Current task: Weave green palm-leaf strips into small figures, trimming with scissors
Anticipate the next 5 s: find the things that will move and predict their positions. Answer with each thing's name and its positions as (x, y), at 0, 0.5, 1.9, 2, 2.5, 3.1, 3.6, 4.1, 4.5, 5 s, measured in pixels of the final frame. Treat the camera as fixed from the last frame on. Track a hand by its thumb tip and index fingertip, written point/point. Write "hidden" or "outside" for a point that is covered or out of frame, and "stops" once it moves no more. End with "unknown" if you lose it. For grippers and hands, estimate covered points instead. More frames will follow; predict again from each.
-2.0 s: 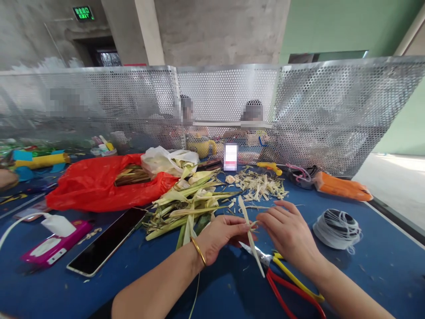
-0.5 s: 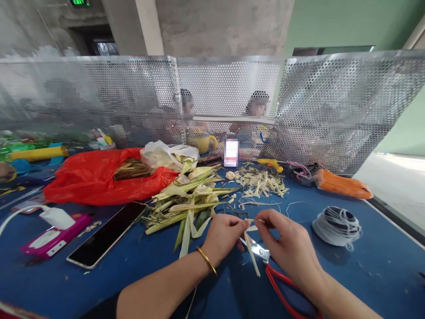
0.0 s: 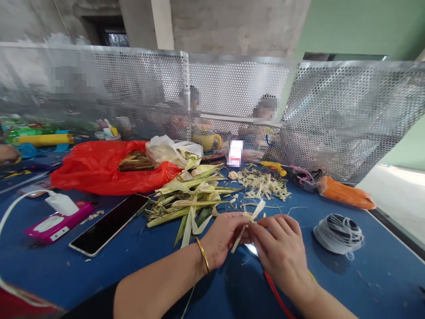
small woven palm-leaf strip figure: (248, 219) (250, 220) (253, 227) (252, 226) (248, 220) (252, 221) (250, 225) stops
left hand: (255, 219)/(258, 224) (259, 225)/(259, 220) (262, 231)/(259, 232) (261, 231)/(257, 231) (251, 222)/(243, 215) (252, 228)/(245, 220) (252, 231)/(245, 225) (251, 233)/(246, 226) (250, 231)/(245, 224) (253, 229)/(244, 223)
right hand: (255, 229)/(250, 231) (252, 233)/(245, 234) (257, 221)/(260, 233) (257, 221)/(259, 231) (257, 242)/(249, 223) (258, 218)/(266, 235) (254, 226)/(258, 239) (255, 226)/(263, 242) (252, 224)/(257, 235) (256, 222)/(251, 227)

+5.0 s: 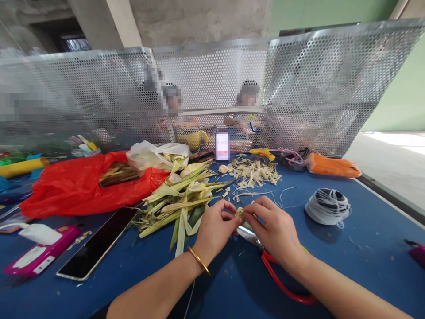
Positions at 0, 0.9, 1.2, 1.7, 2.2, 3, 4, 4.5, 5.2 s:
small woven palm-leaf strip figure: (240, 214) (248, 224) (249, 224) (256, 238) (256, 237) (236, 212) (237, 209) (236, 208) (243, 223)
left hand: (245, 218)/(236, 215) (245, 225)/(246, 226) (248, 228)/(247, 224) (259, 246)/(258, 253) (268, 240)/(261, 252) (244, 210)/(242, 216) (241, 204)/(240, 210) (243, 205)/(237, 212) (253, 225)/(248, 235)
right hand: (246, 212)/(242, 217) (246, 214)/(244, 220) (248, 214)/(249, 221) (251, 201)/(256, 211) (251, 200)/(251, 208) (242, 234)/(230, 231) (245, 211)/(246, 218) (245, 209)/(255, 225) (248, 206)/(252, 215)

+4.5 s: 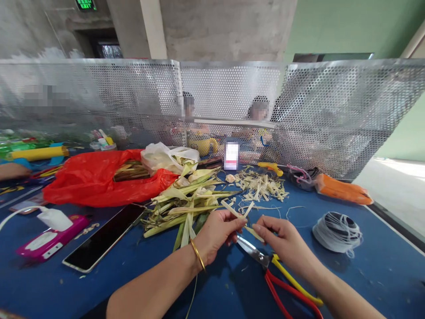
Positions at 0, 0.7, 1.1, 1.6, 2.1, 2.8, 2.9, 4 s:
small woven palm-leaf strip figure: (243, 221) (249, 237) (254, 246) (249, 234) (253, 240) (243, 219) (243, 219) (243, 224)
left hand: (251, 218)/(243, 224) (260, 241)/(254, 250) (266, 247)/(266, 264) (256, 227)/(256, 242) (265, 238)/(258, 251) (252, 220)/(251, 221) (251, 219)/(250, 222) (252, 222)/(247, 225)
right hand: (253, 223)/(261, 241) (255, 220)/(258, 229) (248, 229)/(252, 238) (255, 216)/(254, 220) (254, 216)/(258, 228) (240, 236)/(245, 255) (240, 239)/(245, 258) (250, 234)/(255, 253)

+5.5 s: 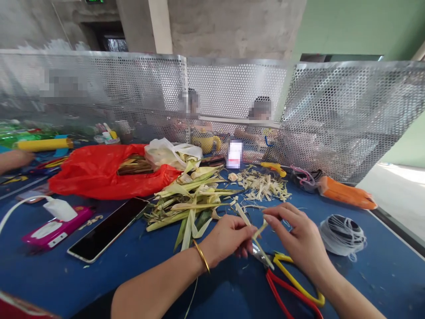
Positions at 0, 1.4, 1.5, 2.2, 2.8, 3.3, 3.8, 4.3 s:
small woven palm-leaf strip figure: (253, 233) (248, 221) (249, 221) (248, 219) (253, 227) (251, 227) (251, 219) (250, 224)
left hand: (259, 229)/(255, 243) (258, 222)/(257, 225) (258, 223)/(257, 225) (256, 221)/(254, 220) (259, 233)/(262, 236) (258, 236)/(253, 228) (254, 223)/(245, 218) (254, 227)/(248, 221)
right hand: (264, 217)/(262, 219) (249, 245)/(239, 243) (250, 243)/(240, 243) (258, 220)/(257, 212) (261, 221)/(256, 226) (256, 223)/(257, 233) (262, 219)/(257, 221) (254, 221)/(252, 222)

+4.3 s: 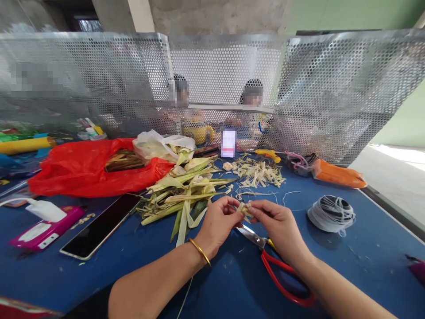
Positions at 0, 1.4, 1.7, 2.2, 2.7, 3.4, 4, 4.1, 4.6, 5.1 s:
small woven palm-leaf strip figure: (244, 210) (245, 214) (243, 213) (254, 229) (257, 234) (245, 216) (242, 208) stops
left hand: (248, 213)/(242, 208) (249, 218)/(244, 214) (250, 219)/(242, 208) (255, 240)/(255, 244) (263, 237)/(260, 249) (255, 218)/(252, 226) (251, 214)/(246, 216) (252, 212)/(248, 215) (248, 204)/(246, 209) (246, 203)/(246, 209)
right hand: (248, 207)/(246, 208) (248, 213)/(250, 211) (246, 214)/(245, 214) (247, 213)/(251, 220) (245, 211)/(250, 219) (257, 202)/(255, 204) (248, 227)/(240, 222) (250, 228)/(241, 222) (251, 221)/(244, 219) (248, 211)/(250, 220)

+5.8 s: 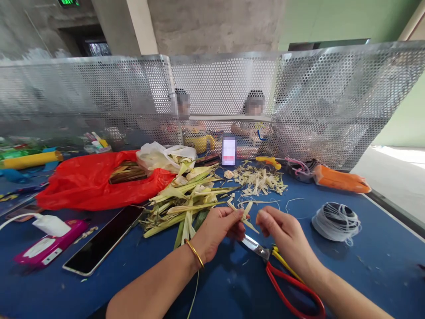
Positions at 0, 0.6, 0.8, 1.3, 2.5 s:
small woven palm-leaf strip figure: (244, 217) (252, 235) (255, 240) (253, 231) (243, 213)
left hand: (247, 209)/(248, 224) (260, 237)/(253, 250) (263, 237)/(254, 253) (258, 224)/(258, 240) (250, 214)/(249, 210)
right hand: (257, 212)/(261, 230) (251, 218)/(251, 223) (249, 221)/(253, 231) (258, 207)/(254, 209) (241, 227)/(246, 245)

